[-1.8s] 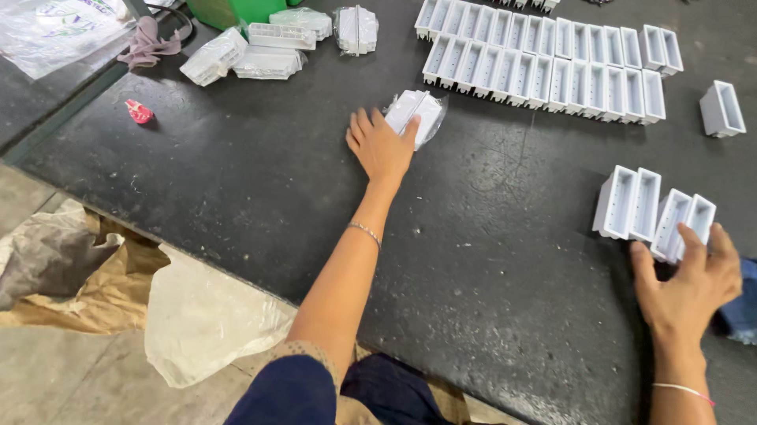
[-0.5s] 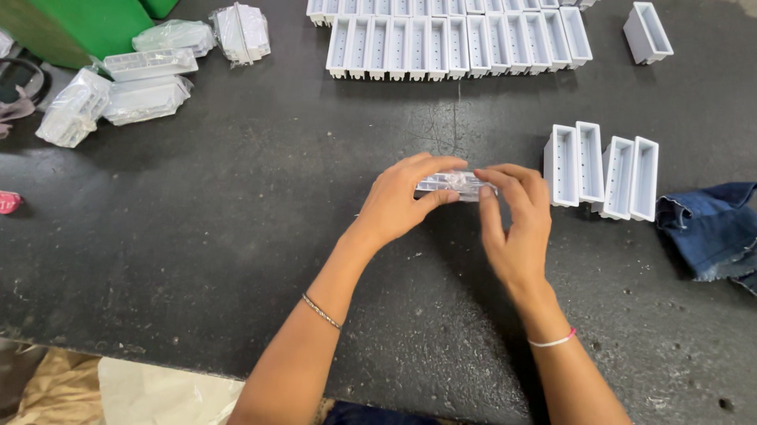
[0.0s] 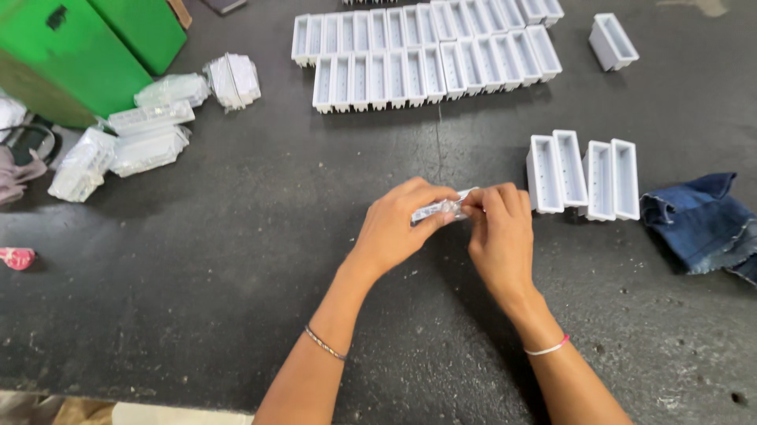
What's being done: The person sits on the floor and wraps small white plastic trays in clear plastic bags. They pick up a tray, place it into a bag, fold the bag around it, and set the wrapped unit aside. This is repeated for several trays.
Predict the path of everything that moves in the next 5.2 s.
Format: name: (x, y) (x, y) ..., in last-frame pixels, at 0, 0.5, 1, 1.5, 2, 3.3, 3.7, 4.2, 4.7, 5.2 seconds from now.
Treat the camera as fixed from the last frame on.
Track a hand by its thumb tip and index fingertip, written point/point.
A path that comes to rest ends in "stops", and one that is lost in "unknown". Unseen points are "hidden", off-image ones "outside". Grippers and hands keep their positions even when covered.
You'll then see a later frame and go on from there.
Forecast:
clear plastic bag: (445, 208) (455, 233) (454, 230) (452, 225) (451, 222) (450, 236) (449, 238) (447, 245) stops
white plastic tray: (445, 210) (456, 235) (456, 233) (453, 227) (451, 226) (451, 239) (450, 241) (449, 249) stops
white plastic tray: (442, 209) (452, 238) (452, 236) (450, 231) (448, 229) (447, 243) (446, 245) (443, 253) stops
left hand: (453, 217)/(452, 195) (457, 222)/(456, 206) (457, 216)/(455, 205) (453, 211)/(450, 199) (451, 201)/(450, 188) (459, 213)/(457, 205) (459, 220)/(454, 211) (459, 233)/(455, 218) stops

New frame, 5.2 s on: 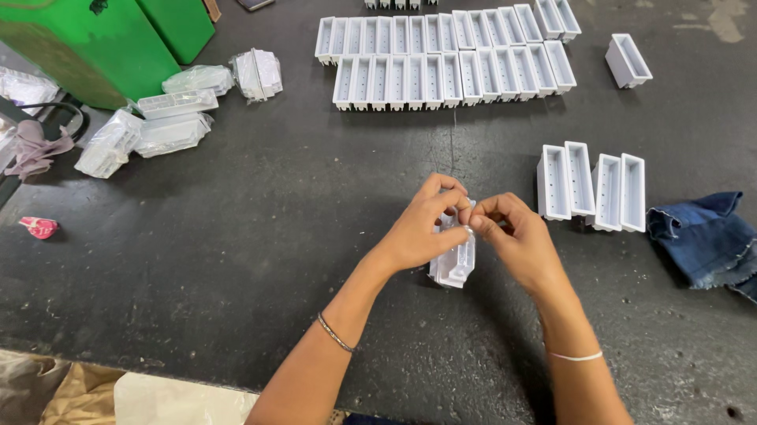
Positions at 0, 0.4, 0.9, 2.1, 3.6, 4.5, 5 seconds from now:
clear plastic bag: (454, 248) (470, 240) (475, 242) (463, 221) (465, 232) (456, 225) (454, 219)
white plastic tray: (459, 250) (476, 239) (480, 239) (468, 220) (466, 231) (456, 227) (456, 220)
white plastic tray: (448, 254) (463, 245) (469, 248) (461, 227) (464, 242) (453, 234) (452, 226)
left hand: (463, 235)/(459, 223) (456, 216)/(462, 199) (459, 221)/(457, 216) (467, 206)/(461, 200) (461, 191)/(456, 191) (447, 212)/(453, 201) (431, 195)/(441, 193)
right hand: (473, 218)/(474, 219) (491, 201)/(486, 205) (489, 201)/(495, 194) (457, 215)/(473, 201) (477, 223)/(473, 207) (481, 211)/(484, 211) (474, 212)/(479, 214)

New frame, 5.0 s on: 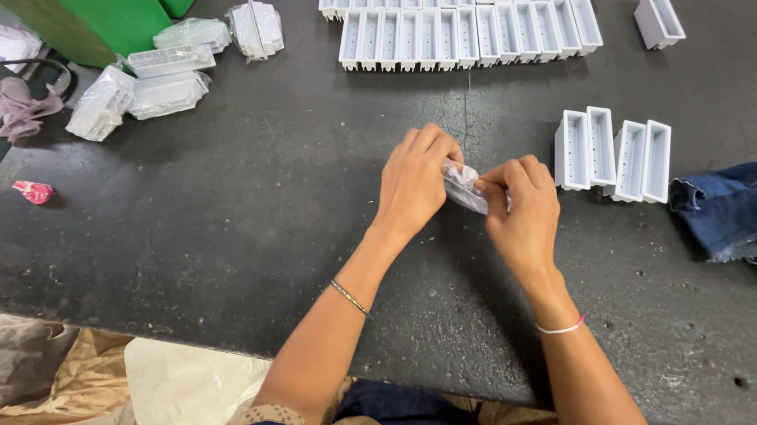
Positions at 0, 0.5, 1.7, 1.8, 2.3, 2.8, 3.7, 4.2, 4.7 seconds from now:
clear plastic bag: (466, 189) (469, 193) (484, 264) (479, 272) (478, 279) (473, 282) (476, 294) (487, 306) (474, 299)
white plastic tray: (467, 190) (470, 195) (486, 264) (479, 272) (478, 279) (473, 282) (476, 294) (487, 308) (471, 305)
white plastic tray: (464, 196) (466, 200) (479, 267) (478, 277) (476, 285) (472, 288) (474, 298) (493, 301) (483, 294)
left hand: (443, 163)/(453, 162) (447, 167)/(456, 164) (487, 246)/(472, 235) (474, 252)/(460, 245) (468, 251)/(455, 269) (460, 242)/(450, 281) (454, 266)/(448, 265) (474, 286)/(488, 271) (442, 283)/(458, 280)
right hand: (486, 182)/(492, 184) (479, 184)/(490, 175) (507, 233)/(514, 248) (501, 247)/(511, 265) (506, 255)/(512, 284) (507, 263)/(510, 298) (518, 307)/(501, 305) (508, 300)/(528, 285) (477, 342)/(496, 304)

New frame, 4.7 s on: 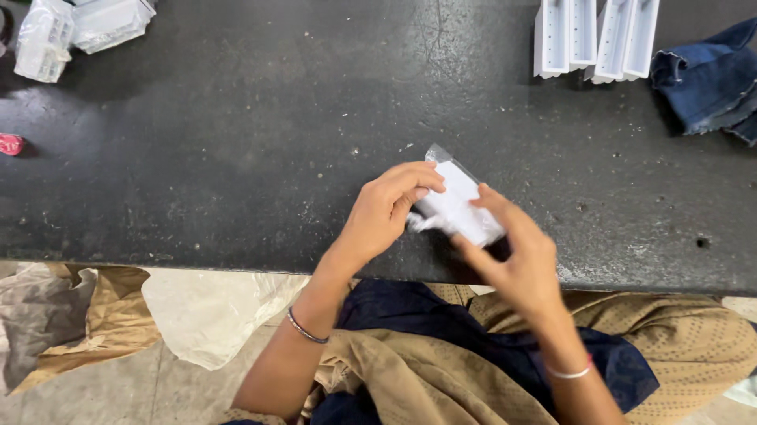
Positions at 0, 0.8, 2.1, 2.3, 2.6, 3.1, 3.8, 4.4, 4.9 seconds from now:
clear plastic bag: (457, 201) (480, 186) (467, 182) (461, 178) (459, 191) (460, 189) (462, 192) (448, 193) (453, 194)
white plastic tray: (454, 207) (480, 190) (468, 184) (462, 178) (459, 191) (460, 191) (462, 194) (448, 194) (452, 195)
white plastic tray: (465, 195) (477, 195) (466, 189) (458, 184) (456, 194) (457, 195) (458, 197) (446, 199) (451, 200)
left hand: (425, 189)/(440, 183) (468, 168)/(469, 163) (446, 147)/(450, 144) (424, 120)/(427, 117) (458, 166)/(458, 164) (453, 169)/(459, 166) (459, 178)/(459, 173) (436, 177)/(446, 175) (430, 183)/(438, 182)
right hand: (462, 239)/(478, 203) (498, 178)/(501, 173) (490, 181)/(493, 177) (490, 184)/(495, 180) (481, 191)/(482, 185) (476, 182)/(484, 181) (476, 177)/(484, 175) (469, 181)/(471, 177) (478, 182)/(477, 182)

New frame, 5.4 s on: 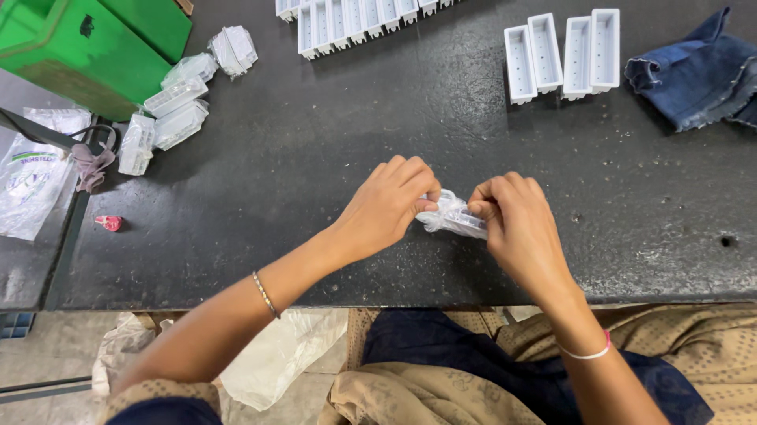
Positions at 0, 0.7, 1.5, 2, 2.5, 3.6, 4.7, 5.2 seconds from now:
clear plastic bag: (453, 215) (450, 219) (456, 215) (452, 218) (447, 209) (451, 197) (448, 114) (427, 118)
white plastic tray: (454, 217) (451, 220) (458, 215) (450, 218) (442, 210) (434, 201) (442, 119) (465, 129)
white plastic tray: (453, 222) (448, 225) (454, 222) (453, 223) (446, 215) (442, 213) (424, 125) (394, 130)
left hand: (434, 207)/(431, 198) (440, 206)/(436, 202) (428, 190)/(421, 181) (450, 224)/(430, 202) (413, 191)/(411, 190) (396, 194)/(386, 192) (416, 109)/(426, 97) (388, 112)/(396, 109)
right hand: (480, 203)/(480, 203) (474, 208)/(468, 203) (472, 207)/(480, 205) (474, 209)/(466, 201) (480, 204)/(488, 201) (504, 166)/(505, 151) (480, 112)/(480, 98) (493, 126)/(521, 96)

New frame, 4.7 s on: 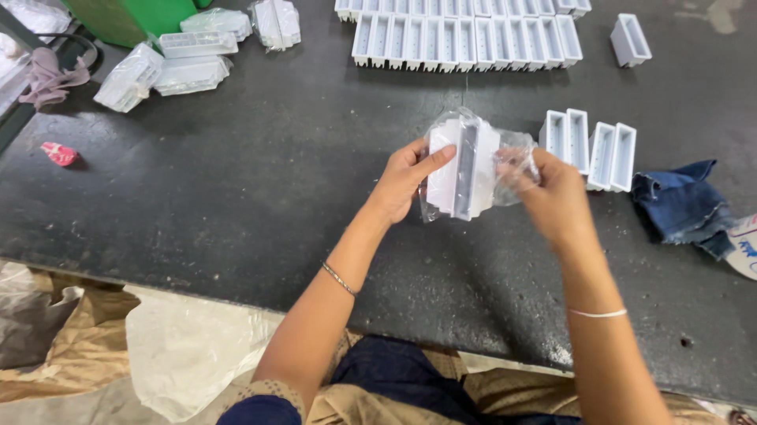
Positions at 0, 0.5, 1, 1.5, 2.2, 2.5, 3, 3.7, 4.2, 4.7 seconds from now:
clear plastic bag: (473, 165) (445, 160) (446, 150) (474, 171) (478, 159) (488, 156) (419, 143) (470, 161) (237, 194) hidden
white plastic tray: (478, 170) (491, 185) (522, 157) (525, 133) (525, 133) (525, 133) (525, 133) (525, 133) hidden hidden
white plastic tray: (446, 166) (409, 161) (415, 160) (445, 176) (466, 161) (484, 161) (506, 139) (529, 135) hidden hidden
left hand: (449, 152)/(455, 143) (413, 142)/(417, 141) (385, 136)/(411, 138) (421, 143)/(447, 145) (433, 145)/(431, 154) (439, 145)/(431, 152) (376, 130)/(371, 124) (449, 155)/(458, 139) (241, 212)/(236, 204) (289, 286)/(295, 275)
right hand: (503, 174)/(503, 161) (509, 189)/(536, 171) (518, 176)/(534, 174) (484, 171)/(487, 158) (463, 170)/(466, 163) (483, 165)/(481, 160) (502, 150)/(517, 141) (481, 171)/(490, 174) (466, 163)/(461, 163) (462, 173)/(464, 174)

